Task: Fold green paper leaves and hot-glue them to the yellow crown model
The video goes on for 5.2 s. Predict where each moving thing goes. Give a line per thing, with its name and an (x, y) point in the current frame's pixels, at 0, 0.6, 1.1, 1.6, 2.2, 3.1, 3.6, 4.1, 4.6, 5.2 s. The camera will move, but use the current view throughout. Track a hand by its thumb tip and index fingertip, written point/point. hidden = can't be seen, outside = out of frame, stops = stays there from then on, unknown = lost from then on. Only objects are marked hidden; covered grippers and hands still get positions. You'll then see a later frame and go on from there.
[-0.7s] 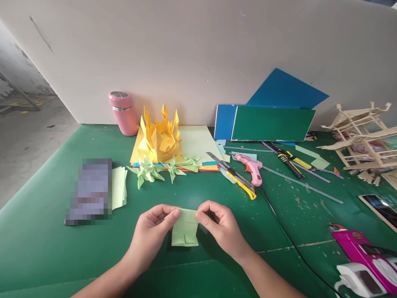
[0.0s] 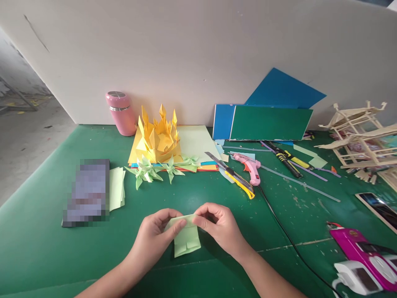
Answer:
left hand: (188, 220)/(183, 223) (187, 216)/(181, 224) (189, 220)/(185, 218) (189, 217)/(186, 219) (189, 221)/(185, 221) (188, 227)/(185, 224) (189, 226)/(180, 220) (190, 227)/(183, 223) (188, 223)/(179, 223) (185, 222)/(192, 223)
right hand: (191, 216)/(195, 223) (197, 209)/(198, 221) (194, 215)/(194, 215) (192, 224)/(187, 211) (187, 225)/(185, 218) (190, 227)/(185, 220) (188, 222)/(190, 227) (190, 219)/(192, 224) (189, 215)/(195, 222) (193, 211)/(193, 210)

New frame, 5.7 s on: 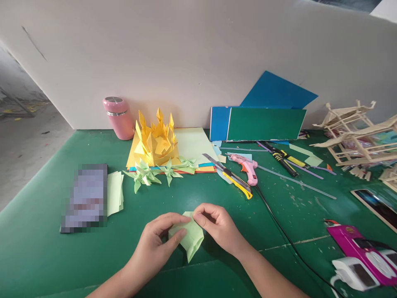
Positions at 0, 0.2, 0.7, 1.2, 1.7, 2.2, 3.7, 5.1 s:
light green origami paper: (189, 235) (190, 239) (183, 224) (183, 226) (182, 224) (182, 225) (185, 230) (176, 216)
left hand: (184, 229)/(190, 223) (185, 227)/(189, 231) (181, 222)/(185, 215) (181, 219)/(181, 216) (178, 216)/(181, 214) (179, 219)/(183, 217) (184, 227)/(172, 216) (176, 211)/(169, 207)
right hand: (192, 213)/(195, 225) (190, 217)/(192, 227) (201, 212)/(195, 205) (195, 236)/(187, 222) (193, 225)/(184, 223) (192, 224)/(187, 228) (189, 223)/(188, 225) (190, 219)/(188, 218)

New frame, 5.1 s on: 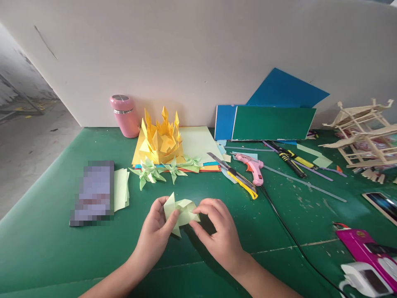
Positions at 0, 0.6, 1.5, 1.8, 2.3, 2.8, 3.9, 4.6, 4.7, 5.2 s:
light green origami paper: (181, 213) (180, 215) (181, 214) (181, 215) (181, 217) (183, 215) (187, 219) (191, 219) (190, 222) (191, 215)
left hand: (182, 208)/(174, 204) (183, 209)/(178, 208) (191, 217)/(182, 201) (190, 217)/(182, 201) (188, 213)/(180, 197) (191, 218)/(179, 202) (184, 211)/(180, 216) (184, 209)/(181, 212) (185, 211)/(182, 209) (178, 214)/(181, 222)
right hand: (195, 217)/(193, 216) (191, 227)/(187, 233) (191, 228)/(185, 234) (190, 231)/(186, 239) (194, 217)/(192, 218) (193, 217)/(200, 230) (197, 211)/(197, 225) (191, 224)/(192, 217) (194, 216)/(195, 222) (205, 217)/(191, 220)

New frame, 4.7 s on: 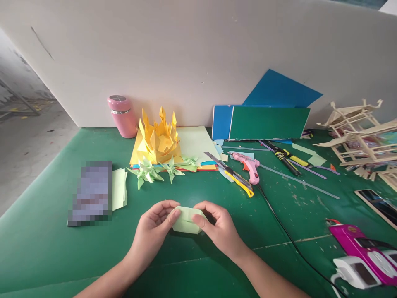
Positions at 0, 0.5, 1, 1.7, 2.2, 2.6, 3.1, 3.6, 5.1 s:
left hand: (182, 209)/(179, 208) (176, 213)/(178, 220) (168, 222)/(181, 231) (159, 230)/(181, 233) (159, 232)/(182, 234) (157, 236)/(180, 232) (181, 234)/(182, 229) (179, 222)/(182, 230) (177, 219)/(172, 230)
right hand: (191, 214)/(192, 221) (201, 215)/(188, 218) (193, 226)/(196, 227) (200, 216)/(194, 222) (203, 215)/(199, 220) (207, 220)/(200, 216) (194, 224)/(188, 226) (196, 218)/(194, 227) (195, 216)/(199, 226)

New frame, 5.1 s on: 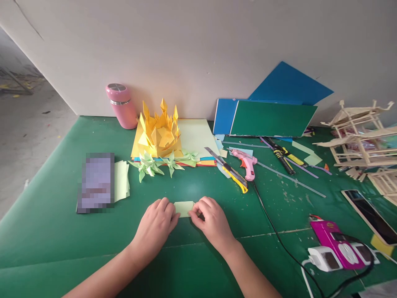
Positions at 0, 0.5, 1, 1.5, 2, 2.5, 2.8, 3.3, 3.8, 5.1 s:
left hand: (176, 211)/(171, 219) (176, 209)/(170, 219) (175, 209)/(177, 216) (171, 210)/(180, 207) (173, 211)/(180, 216) (177, 207)/(181, 212) (176, 210)/(182, 217) (174, 212)/(180, 217) (170, 215)/(181, 218) (177, 214)/(182, 215)
right hand: (192, 209)/(195, 217) (192, 209)/(195, 217) (192, 208)/(194, 216) (194, 210)/(186, 198) (189, 210)/(186, 205) (189, 203)/(186, 205) (192, 206)/(185, 210) (194, 209)/(186, 213) (192, 211)/(186, 215) (189, 217)/(184, 209)

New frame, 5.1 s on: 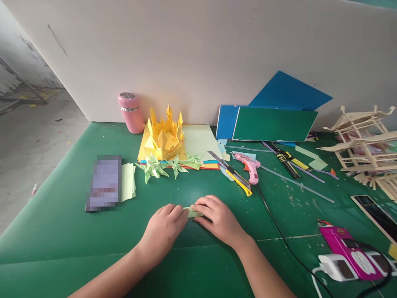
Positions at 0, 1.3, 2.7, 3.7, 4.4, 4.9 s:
light green origami paper: (190, 213) (188, 188) (186, 195) (186, 197) (181, 191) (181, 191)
left hand: (182, 215)/(187, 216) (186, 188)/(184, 197) (185, 193)/(185, 201) (187, 194)/(183, 201) (185, 189)/(181, 192) (183, 190)/(181, 193)
right hand: (194, 216)/(188, 209) (187, 189)/(186, 180) (184, 193)/(188, 192) (187, 194)/(184, 197) (187, 193)/(193, 193) (188, 192)/(189, 194)

